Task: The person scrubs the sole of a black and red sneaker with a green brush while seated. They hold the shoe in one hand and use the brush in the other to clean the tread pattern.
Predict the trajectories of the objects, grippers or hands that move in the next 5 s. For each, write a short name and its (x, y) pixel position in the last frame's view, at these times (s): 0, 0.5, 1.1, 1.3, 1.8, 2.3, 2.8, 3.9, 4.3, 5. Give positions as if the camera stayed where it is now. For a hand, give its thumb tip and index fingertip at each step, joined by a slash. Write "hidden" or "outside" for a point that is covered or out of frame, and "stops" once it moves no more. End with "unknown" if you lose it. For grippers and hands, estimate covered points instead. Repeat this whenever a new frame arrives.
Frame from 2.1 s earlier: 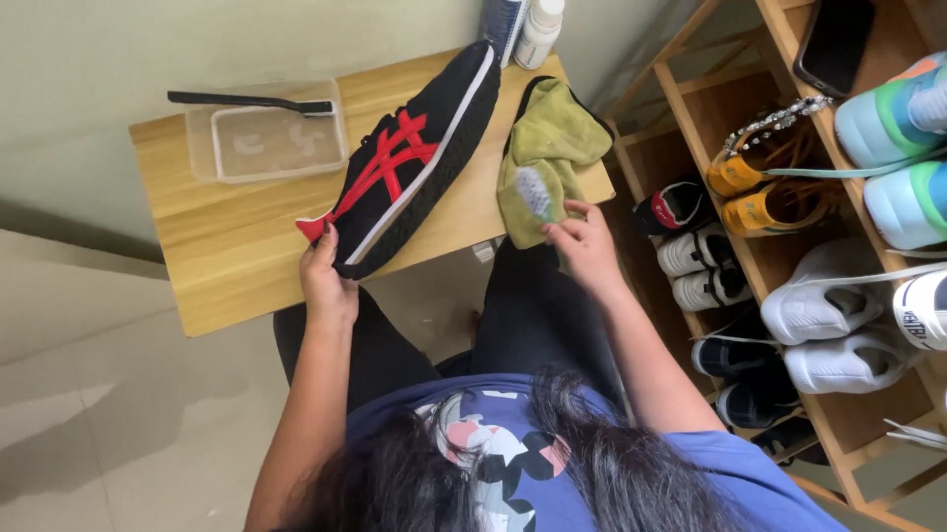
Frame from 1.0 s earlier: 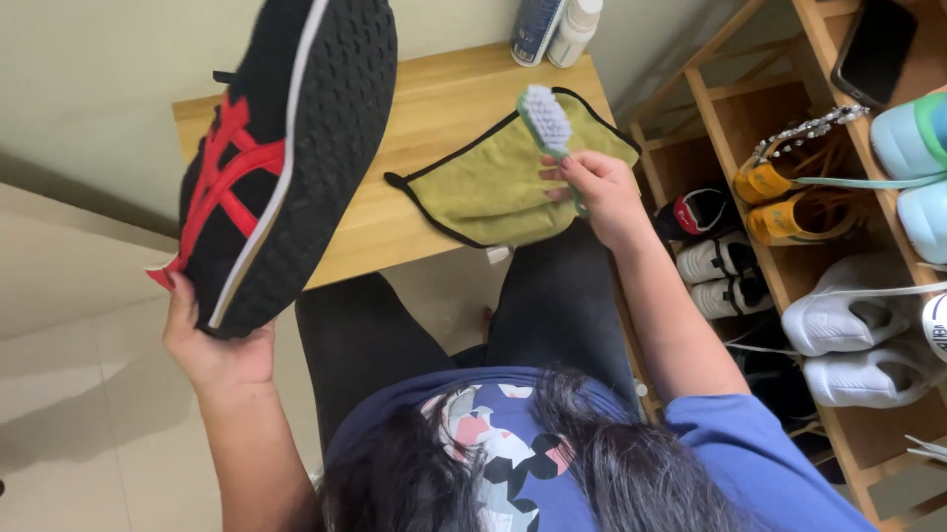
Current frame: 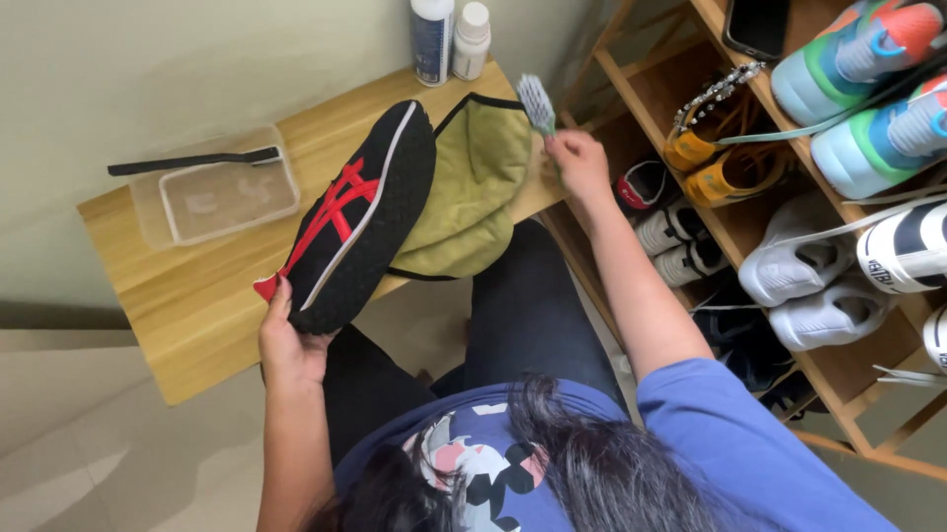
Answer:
black and red sneaker: (357, 217) (362, 222) (356, 223) (341, 231) (259, 281) (252, 278) (310, 274) (422, 187) (416, 212) (424, 207)
green scrub brush: (540, 111) (457, 164) (557, 140) (494, 149) (404, 228) (357, 214) (473, 150) (553, 159) (555, 164) (550, 173)
olive green cloth with black trim: (468, 189) (459, 220) (479, 205) (459, 203) (466, 188) (460, 206) (451, 219) stops
left hand: (277, 269)/(302, 276) (286, 273)/(309, 284) (278, 273)/(302, 289) (271, 295)/(292, 301) (169, 387)/(187, 371) (165, 397)/(185, 365) (223, 360)/(240, 344) (391, 276)/(356, 260) (387, 278)/(348, 263) (355, 249)/(340, 240)
right hand: (546, 141)/(545, 147) (476, 183)/(477, 186) (571, 164)/(579, 175) (511, 173)/(509, 185) (433, 241)/(422, 229) (379, 223)/(366, 220) (501, 171)/(493, 162) (562, 186)/(561, 168) (565, 192)/(562, 175) (562, 201)/(558, 184)

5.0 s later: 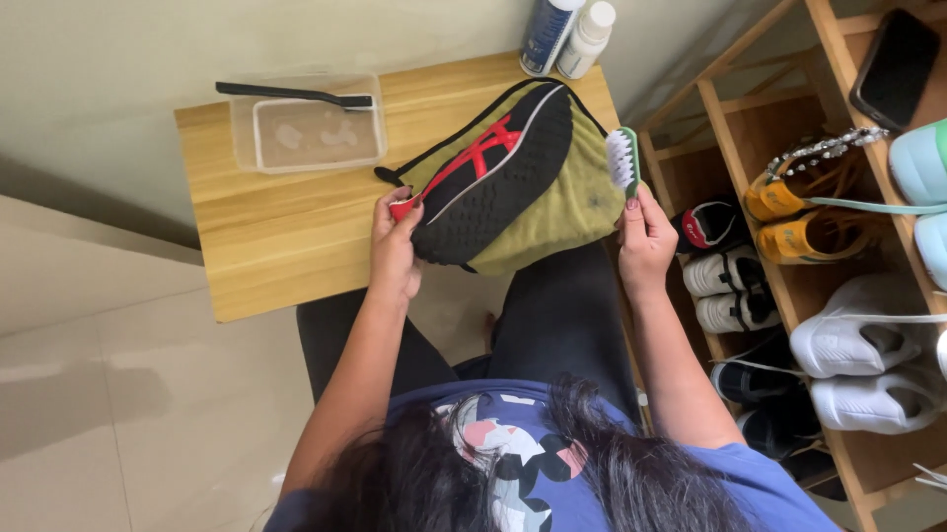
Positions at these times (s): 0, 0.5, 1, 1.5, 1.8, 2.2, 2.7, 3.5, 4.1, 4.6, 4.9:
black and red sneaker: (491, 174) (487, 173) (490, 190) (496, 165) (492, 167) (515, 159) (530, 156) (498, 158) (504, 172) stops
green scrub brush: (626, 167) (608, 168) (422, 142) (299, 146) (345, 137) (381, 121) (405, 121) (614, 184) (556, 203) (491, 217) (514, 208)
left hand: (416, 200)/(402, 188) (461, 273)/(420, 193) (459, 271)/(429, 199) (449, 262)/(420, 196) (446, 263)/(414, 200) (467, 252)/(433, 188) (475, 247)/(440, 177) (465, 226)/(442, 183) (473, 240)/(424, 183) (472, 253)/(434, 200) (473, 251)/(432, 192)
right hand: (631, 198)/(631, 179) (616, 200)/(616, 181) (451, 164)/(442, 145) (327, 150)/(328, 152) (381, 140)/(372, 138) (411, 125)/(411, 128) (434, 125)/(435, 128) (619, 222)/(628, 196) (572, 236)/(571, 211) (515, 248)/(508, 224) (531, 241)/(526, 219)

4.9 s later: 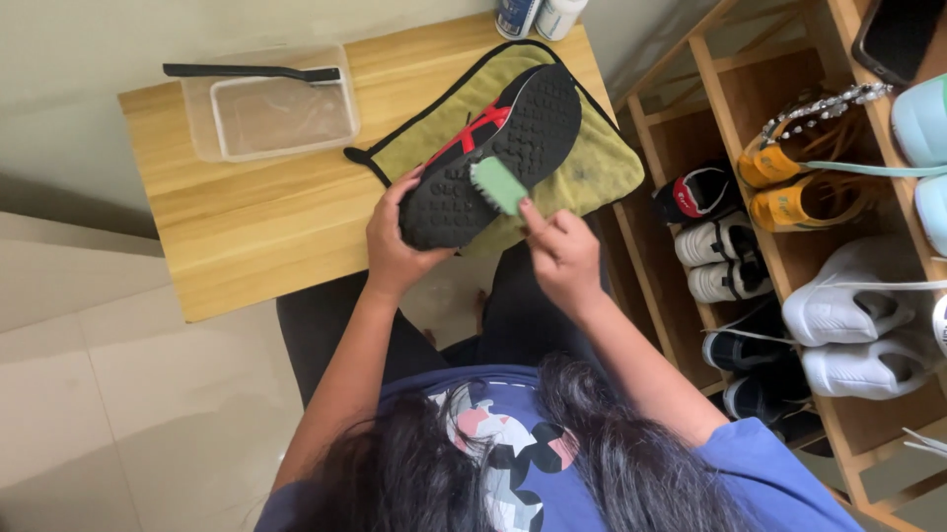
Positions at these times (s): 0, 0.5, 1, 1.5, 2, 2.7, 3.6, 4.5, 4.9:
green scrub brush: (506, 192) (515, 188) (501, 189) (520, 166) (515, 168) (473, 189) (457, 206) (510, 184) (502, 207)
right hand: (525, 225)/(518, 204) (532, 228)/(526, 202) (525, 227)/(518, 202) (540, 209)/(534, 182) (545, 207)/(531, 182) (501, 229)/(487, 202) (496, 242)/(470, 215) (537, 220)/(523, 200) (531, 244)/(516, 221)

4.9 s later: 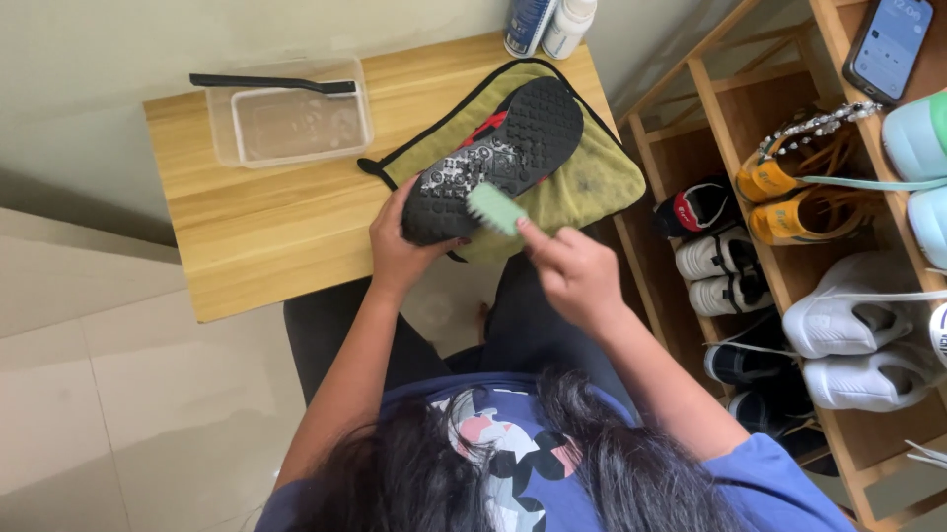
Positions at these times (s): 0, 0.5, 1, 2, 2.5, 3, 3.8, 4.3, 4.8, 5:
green scrub brush: (503, 213) (503, 212) (514, 206) (538, 201) (467, 210) (467, 224) (454, 222) (488, 221) (514, 211) (512, 220)
right hand: (531, 249)/(516, 226) (529, 248)/(518, 226) (537, 245)/(527, 221) (555, 235)/(547, 214) (499, 237)/(485, 218) (501, 250)/(482, 235) (489, 248)/(470, 232) (523, 249)/(502, 230) (540, 240)/(521, 226) (542, 250)/(524, 235)

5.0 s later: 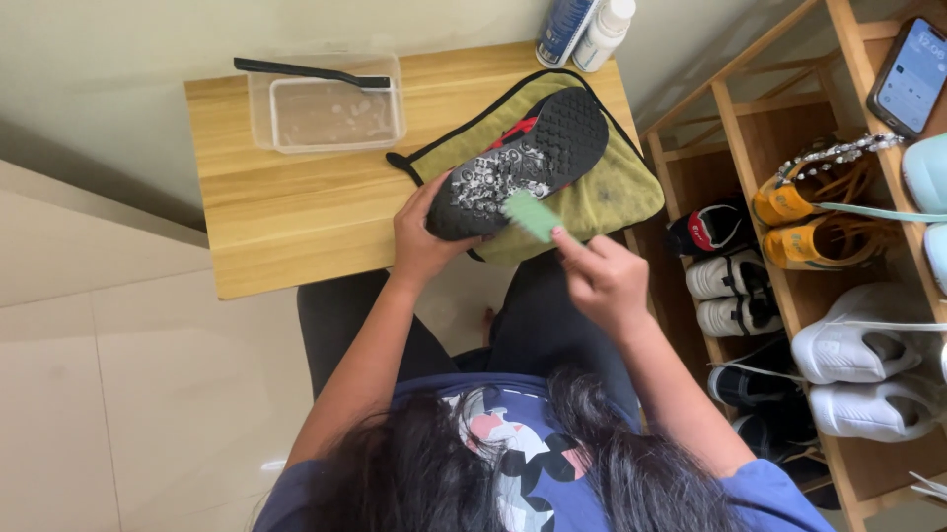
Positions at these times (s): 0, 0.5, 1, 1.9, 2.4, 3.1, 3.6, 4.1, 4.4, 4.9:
green scrub brush: (539, 220) (484, 225) (475, 223) (507, 231) (486, 232) (555, 193) (547, 190) (579, 194) (577, 200) (594, 202)
right hand: (566, 252)/(550, 236) (522, 248)/(498, 234) (514, 253)/(489, 237) (540, 259)/(518, 248) (519, 261)/(498, 248) (571, 234)/(565, 213) (561, 231)/(556, 209) (585, 232)/(584, 209) (585, 238)/(584, 218) (598, 238)/(599, 216)

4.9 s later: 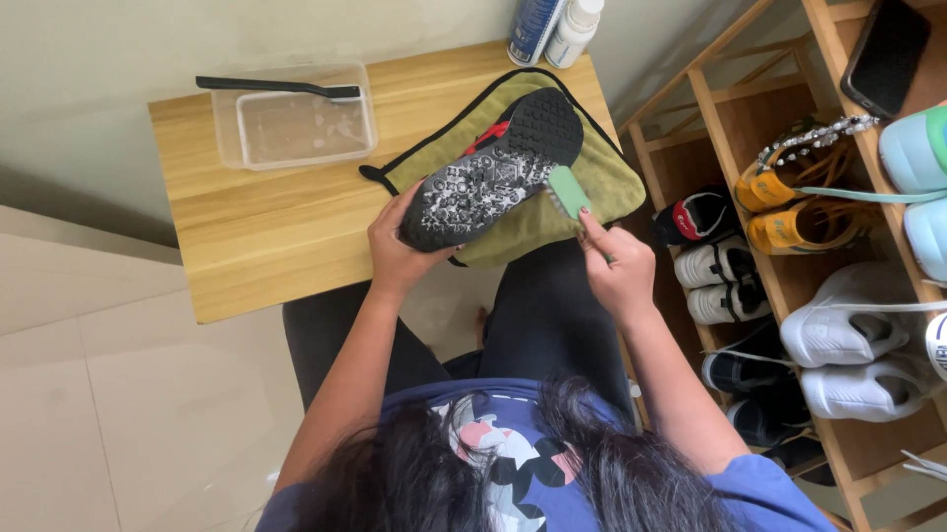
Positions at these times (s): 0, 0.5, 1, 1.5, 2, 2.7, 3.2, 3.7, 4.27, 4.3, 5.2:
green scrub brush: (573, 198) (552, 205) (569, 196) (572, 195) (557, 199) (534, 206) (523, 223) (524, 216) (525, 209) (516, 214) (480, 214)
right hand: (580, 234)/(579, 212) (560, 244)/(558, 221) (574, 235)/(573, 212) (581, 234)/(580, 209) (569, 234)/(565, 216) (549, 246)/(542, 224) (542, 261)/(534, 238) (541, 255)/(531, 232) (540, 253)/(526, 232) (539, 254)/(524, 233) (512, 245)/(492, 234)

